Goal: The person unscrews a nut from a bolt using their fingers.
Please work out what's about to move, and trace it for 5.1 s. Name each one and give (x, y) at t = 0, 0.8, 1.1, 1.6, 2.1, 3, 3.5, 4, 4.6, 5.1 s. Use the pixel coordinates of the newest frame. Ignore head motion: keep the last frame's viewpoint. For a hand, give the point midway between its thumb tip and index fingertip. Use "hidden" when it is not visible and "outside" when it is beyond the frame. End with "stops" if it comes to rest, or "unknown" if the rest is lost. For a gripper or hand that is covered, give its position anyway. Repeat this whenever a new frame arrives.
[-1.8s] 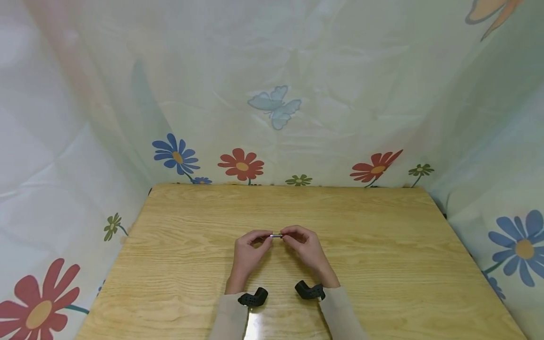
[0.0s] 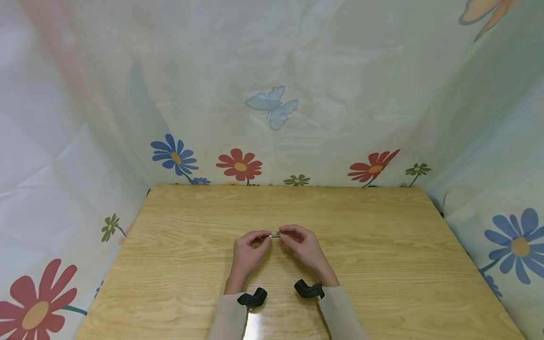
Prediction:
silver metal bolt: (275, 236) (274, 236) (274, 236) (275, 236) (274, 238) (275, 238) (274, 243) (270, 243) (268, 250) (274, 259)
small silver nut: (280, 236) (280, 236) (280, 235) (281, 236) (281, 238) (283, 235) (290, 236) (294, 241) (293, 250) (291, 254)
left hand: (283, 236) (282, 237) (283, 236) (283, 237) (283, 237) (284, 237) (285, 244) (280, 245) (278, 253) (284, 260)
right hand: (291, 234) (292, 236) (291, 236) (292, 236) (292, 237) (295, 232) (301, 235) (305, 240) (304, 252) (300, 256)

